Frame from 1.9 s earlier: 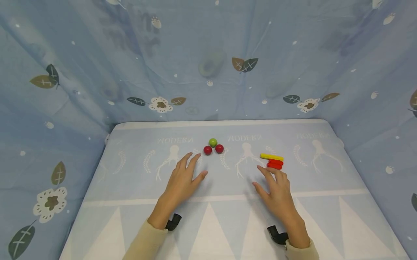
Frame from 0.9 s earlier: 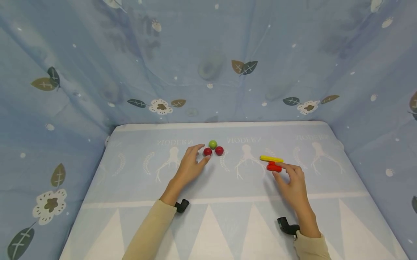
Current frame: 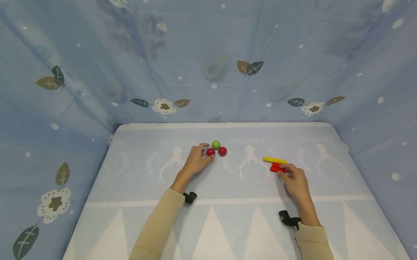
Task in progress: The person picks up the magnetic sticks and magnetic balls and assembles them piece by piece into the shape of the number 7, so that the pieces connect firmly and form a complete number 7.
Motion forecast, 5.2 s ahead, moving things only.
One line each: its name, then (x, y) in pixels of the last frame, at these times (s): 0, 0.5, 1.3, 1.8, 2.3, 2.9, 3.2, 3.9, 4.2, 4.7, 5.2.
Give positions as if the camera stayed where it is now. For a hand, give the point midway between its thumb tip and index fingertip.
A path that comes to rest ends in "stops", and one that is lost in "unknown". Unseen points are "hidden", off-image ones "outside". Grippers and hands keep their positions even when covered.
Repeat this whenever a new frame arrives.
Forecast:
red magnetic ball: (210, 152) (210, 152) (210, 153) (208, 156) (204, 170) (202, 176) stops
short red magnetic stick: (278, 170) (277, 170) (278, 172) (271, 170) (255, 168) (236, 169) (231, 169) (219, 174) (216, 175) stops
left hand: (210, 151) (211, 152) (209, 153) (208, 156) (204, 171) (201, 178) stops
right hand: (279, 170) (278, 172) (278, 173) (270, 171) (254, 170) (235, 171) (230, 172) (217, 176) (215, 177) stops

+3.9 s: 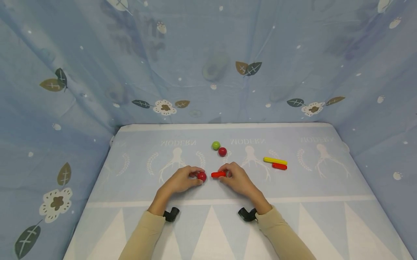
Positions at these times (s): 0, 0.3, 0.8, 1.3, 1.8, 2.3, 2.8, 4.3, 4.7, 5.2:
red magnetic ball: (222, 152) (222, 152) (222, 152) (222, 152) (222, 152) (222, 152) (223, 152) (226, 160) (229, 166) (229, 173)
right hand: (217, 176) (214, 177) (212, 177) (212, 178) (220, 166) (224, 151) (221, 152) (224, 161) (227, 168) (226, 175)

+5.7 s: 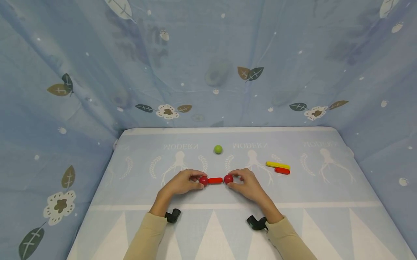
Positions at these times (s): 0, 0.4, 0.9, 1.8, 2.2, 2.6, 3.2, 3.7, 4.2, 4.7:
short red magnetic stick: (282, 170) (282, 170) (282, 170) (282, 170) (282, 170) (282, 170) (282, 171) (282, 173) (281, 173) (266, 174)
right hand: (226, 181) (226, 181) (226, 181) (239, 178) (258, 177) (275, 174) (283, 171) (282, 173) (281, 175) (266, 176)

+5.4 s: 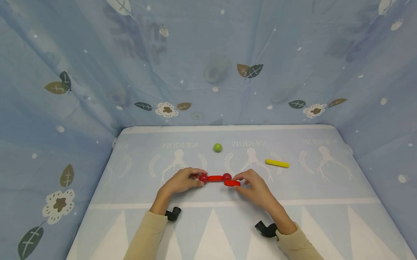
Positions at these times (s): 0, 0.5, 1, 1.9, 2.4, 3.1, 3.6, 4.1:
short red magnetic stick: (233, 183) (216, 195) (211, 203) stops
right hand: (232, 186) (215, 196) (209, 205) (214, 203) (232, 195) (261, 178) (272, 162) (270, 160)

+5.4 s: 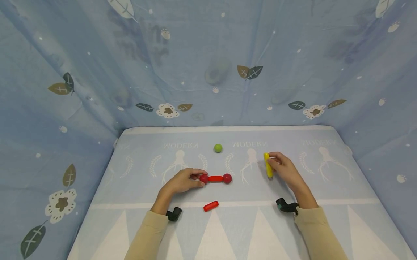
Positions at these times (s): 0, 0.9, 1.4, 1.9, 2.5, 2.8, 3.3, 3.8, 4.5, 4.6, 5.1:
long yellow magnetic stick: (268, 165) (246, 179) (235, 189) (229, 197) (224, 195) stops
left hand: (203, 180) (204, 181) (204, 181) (204, 180) (204, 180) (204, 180) (199, 177) (208, 200) (212, 207) stops
right hand: (266, 157) (245, 172) (235, 183) (228, 190) (224, 189) stops

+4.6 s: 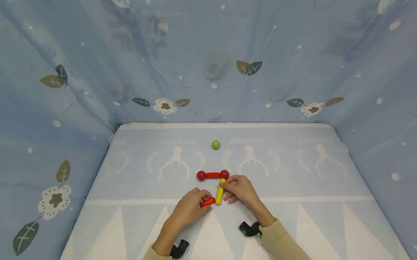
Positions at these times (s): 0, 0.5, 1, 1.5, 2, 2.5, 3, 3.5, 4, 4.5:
short red magnetic stick: (207, 202) (206, 201) (212, 211) (214, 214) (213, 211) (206, 208) (205, 208) (204, 207) (212, 214) (215, 212)
left hand: (209, 204) (207, 203) (212, 212) (214, 215) (212, 215) (205, 211) (205, 198) (203, 199) (210, 203) (212, 202)

